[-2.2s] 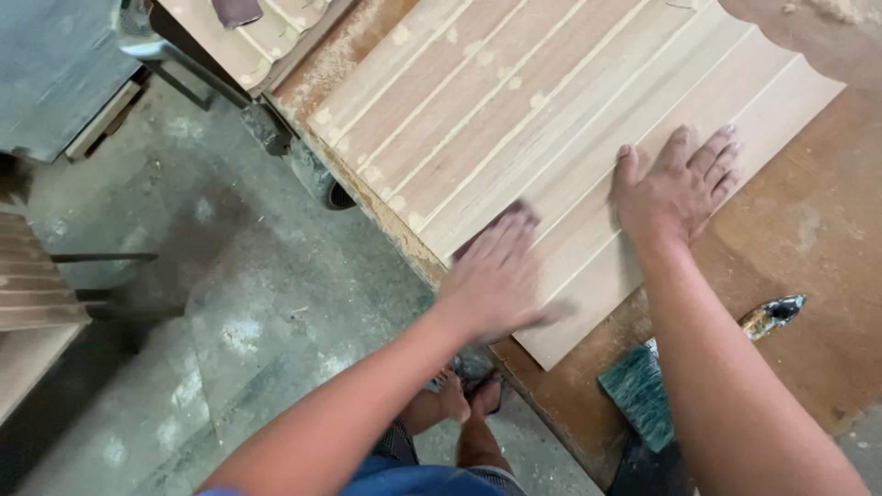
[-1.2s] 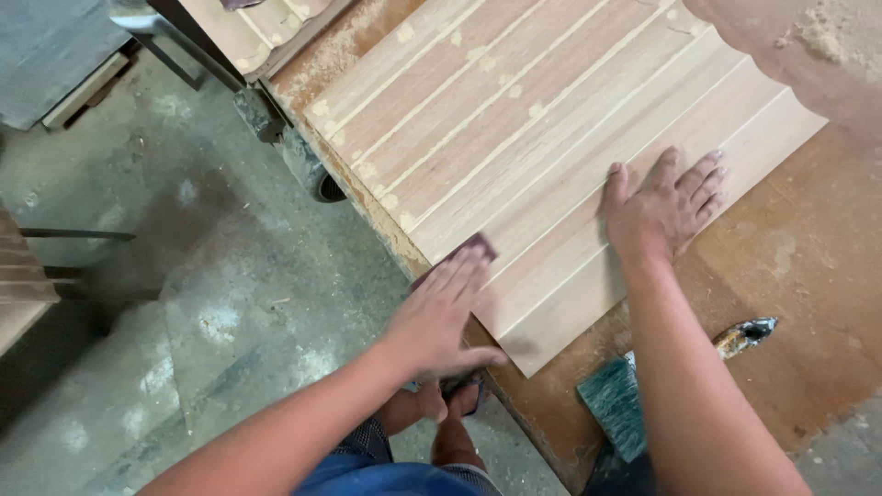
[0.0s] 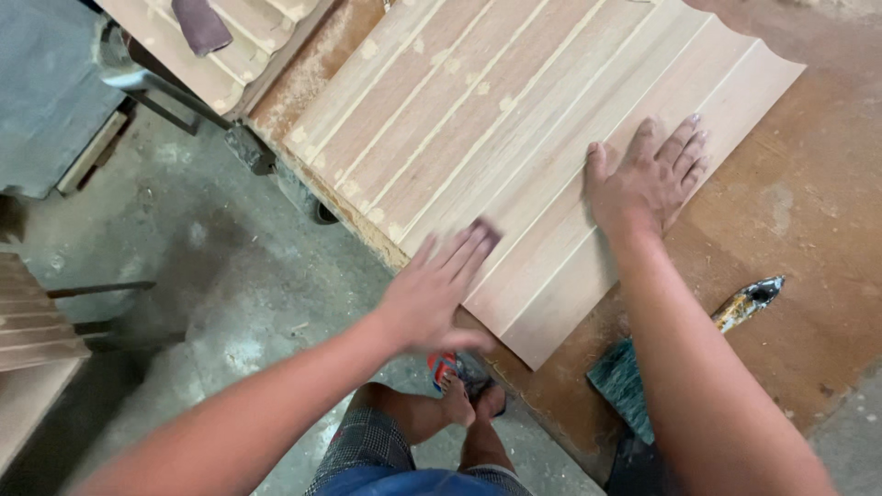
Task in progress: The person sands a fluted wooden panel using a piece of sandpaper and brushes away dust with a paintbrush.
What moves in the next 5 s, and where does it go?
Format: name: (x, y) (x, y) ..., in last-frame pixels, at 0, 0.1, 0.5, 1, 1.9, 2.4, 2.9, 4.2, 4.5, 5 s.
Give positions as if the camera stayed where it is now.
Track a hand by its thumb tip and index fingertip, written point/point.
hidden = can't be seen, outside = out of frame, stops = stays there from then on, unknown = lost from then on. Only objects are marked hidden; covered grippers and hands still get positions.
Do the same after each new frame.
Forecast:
folded maroon sandpaper: (466, 245) (453, 266) (464, 253) (468, 251) (515, 203) (528, 195) (518, 210) (445, 226) (514, 162) (520, 149)
left hand: (496, 345)/(493, 237) (480, 365)/(476, 255) (494, 353)/(486, 247) (495, 351)/(489, 241) (541, 308)/(533, 198) (553, 304)/(546, 189) (542, 315)/(536, 209) (484, 80)/(498, 25) stops
right hand: (591, 141)/(649, 122) (593, 138)/(650, 119) (595, 141)/(653, 119) (598, 138)/(656, 114) (599, 137)/(659, 113) (602, 134)/(659, 110) (603, 132)/(655, 111) (395, 221)/(454, 203) (450, 156)/(517, 151) (474, 145)/(531, 133)

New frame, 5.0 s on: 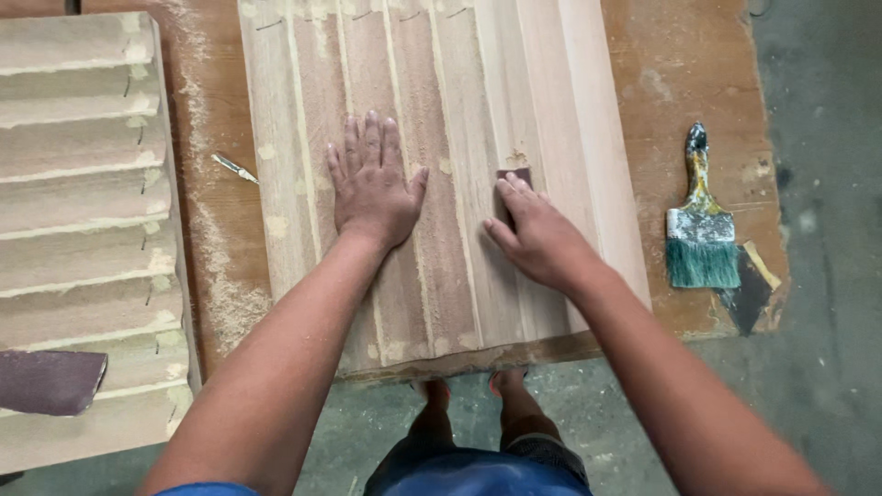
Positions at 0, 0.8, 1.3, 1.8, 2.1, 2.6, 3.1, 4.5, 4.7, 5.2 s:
folded maroon sandpaper: (515, 197) (517, 192) (515, 186) (511, 165) (513, 183) (515, 180) (515, 165) (526, 261) (509, 137) (507, 129)
right hand: (483, 226)/(501, 178) (482, 255)/(514, 183) (483, 257)/(510, 180) (476, 202)/(507, 148) (471, 236)/(505, 179) (468, 243)/(507, 176) (470, 238)/(505, 165) (483, 352)/(519, 250) (466, 223)/(501, 138) (468, 219)/(498, 134)

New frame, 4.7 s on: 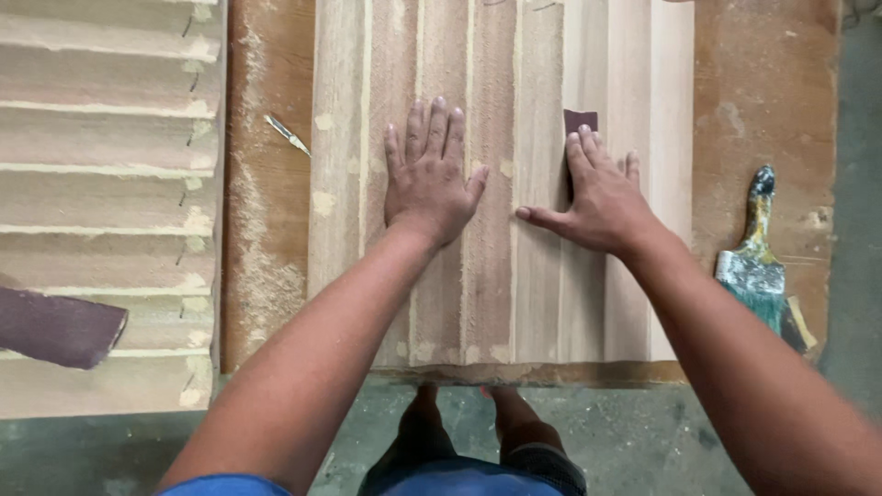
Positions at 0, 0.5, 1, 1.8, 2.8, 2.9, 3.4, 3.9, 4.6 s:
folded maroon sandpaper: (580, 149) (580, 140) (579, 161) (570, 138) (579, 51) (573, 109) (579, 57) (578, 42) (582, 86)
right hand: (519, 232)/(568, 148) (522, 228)/(565, 144) (519, 245)/(562, 154) (514, 236)/(561, 133) (513, 133)/(562, 51) (518, 206)/(564, 105) (516, 151)/(567, 64) (519, 131)/(567, 43) (519, 178)/(573, 88)

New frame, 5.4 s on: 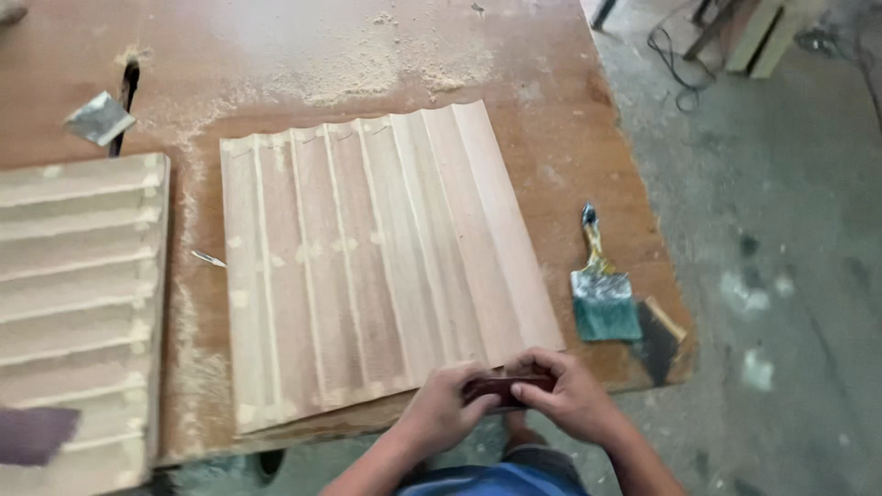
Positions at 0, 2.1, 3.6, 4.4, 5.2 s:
folded maroon sandpaper: (507, 390) outside (467, 369) (471, 380) (471, 370)
paintbrush with green bristles: (599, 277) (466, 261) (572, 219) stops
left hand: (492, 398)/(495, 386) outside (497, 397)/(467, 354) (504, 409)/(470, 362) (499, 403)/(469, 357)
right hand: (521, 379)/(510, 365) (497, 277)/(457, 283) (426, 253)/(428, 212) stops

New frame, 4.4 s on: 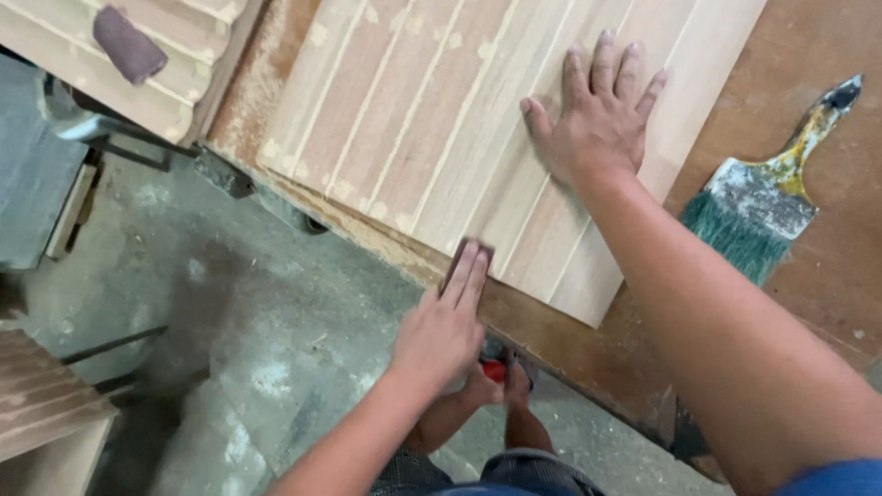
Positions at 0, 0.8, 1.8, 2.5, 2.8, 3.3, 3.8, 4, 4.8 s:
folded maroon sandpaper: (466, 271) (471, 261) (486, 221) (511, 190) (473, 267) (493, 229) (524, 185) (526, 178) (497, 238)
left hand: (475, 322)/(479, 254) (471, 312)/(481, 248) (543, 313)/(506, 203) (580, 282)/(530, 169) (528, 366)/(495, 254) (556, 325)/(514, 206) (592, 283)/(539, 164) (601, 243)/(551, 152) (568, 326)/(527, 236)
right hand: (525, 95)/(573, 43) (523, 100)/(574, 47) (523, 99)/(572, 47) (522, 99)/(575, 47) (559, 96)/(585, 48) (554, 105)/(583, 51) (560, 101)/(588, 49) stops

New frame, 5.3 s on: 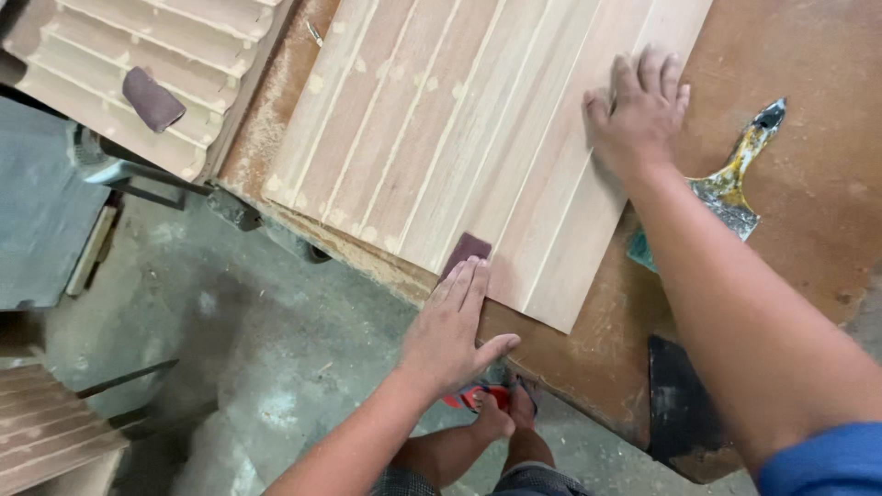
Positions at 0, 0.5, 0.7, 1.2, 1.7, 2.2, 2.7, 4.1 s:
folded maroon sandpaper: (462, 267) (505, 167) (458, 268) (462, 254) (475, 230) (524, 107) (485, 216) (457, 298)
left hand: (520, 338)/(484, 265) (590, 210)/(543, 145) (532, 340)/(490, 258) (541, 321)/(493, 240) (562, 291)/(506, 213) (601, 143)/(557, 115) (546, 283)/(510, 200) (493, 376)/(464, 268)
right hand: (590, 92)/(615, 59) (585, 103)/(611, 72) stops

